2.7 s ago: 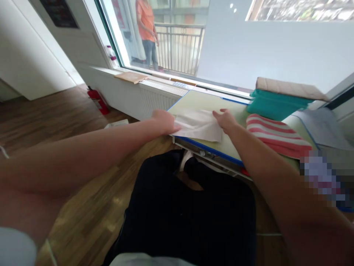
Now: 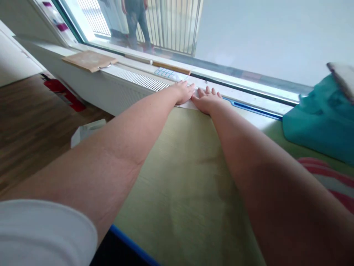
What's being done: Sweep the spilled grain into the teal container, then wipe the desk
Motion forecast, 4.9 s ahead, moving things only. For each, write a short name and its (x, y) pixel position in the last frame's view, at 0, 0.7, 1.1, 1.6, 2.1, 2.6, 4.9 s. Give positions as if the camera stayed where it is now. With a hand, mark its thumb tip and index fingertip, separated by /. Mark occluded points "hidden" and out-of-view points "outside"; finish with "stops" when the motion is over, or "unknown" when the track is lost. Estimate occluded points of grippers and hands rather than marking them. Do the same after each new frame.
white paper towel: (191, 103) (193, 133) (197, 217) (223, 154) (233, 108) (240, 114) hidden
right hand: (189, 96)/(198, 89) (180, 150)/(196, 133) outside/(214, 218) (218, 172)/(232, 150) (227, 116)/(238, 108) (233, 118)/(249, 113) unknown

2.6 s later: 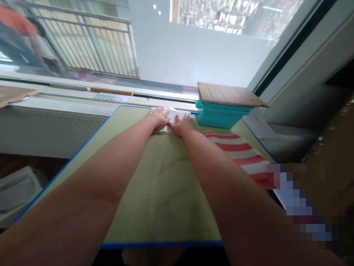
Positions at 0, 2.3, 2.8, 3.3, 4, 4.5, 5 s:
white paper towel: (171, 118) hidden hidden (147, 173) (117, 151) (131, 115) (127, 121)

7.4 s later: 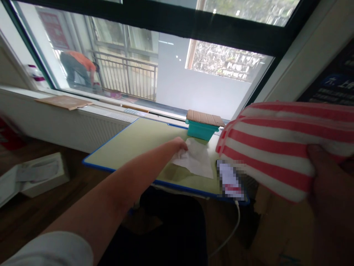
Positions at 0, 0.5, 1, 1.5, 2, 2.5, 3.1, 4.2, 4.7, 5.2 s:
white paper towel: (195, 157) (196, 157) (198, 157) (200, 157) (200, 157) (200, 157) (200, 157) (197, 155) (195, 155) (193, 149)
pink and white striped towel: hidden (261, 136) (205, 150) (118, 138) (123, 145) (133, 151) (155, 128) hidden (140, 136) (140, 136)

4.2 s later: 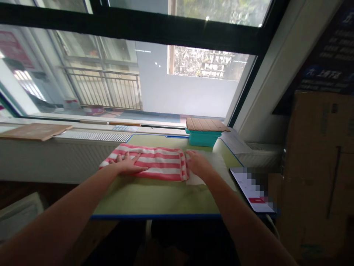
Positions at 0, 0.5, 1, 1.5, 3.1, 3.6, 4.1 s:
white paper towel: (206, 166) (204, 166) (201, 161) (198, 155) (202, 161) (198, 156) (202, 163)
right hand: (189, 160)/(185, 154) (212, 158)/(210, 158) (216, 150)/(217, 148) (210, 152)/(204, 155) (217, 151)/(216, 149) (217, 152)/(216, 150) (222, 146)/(220, 148)

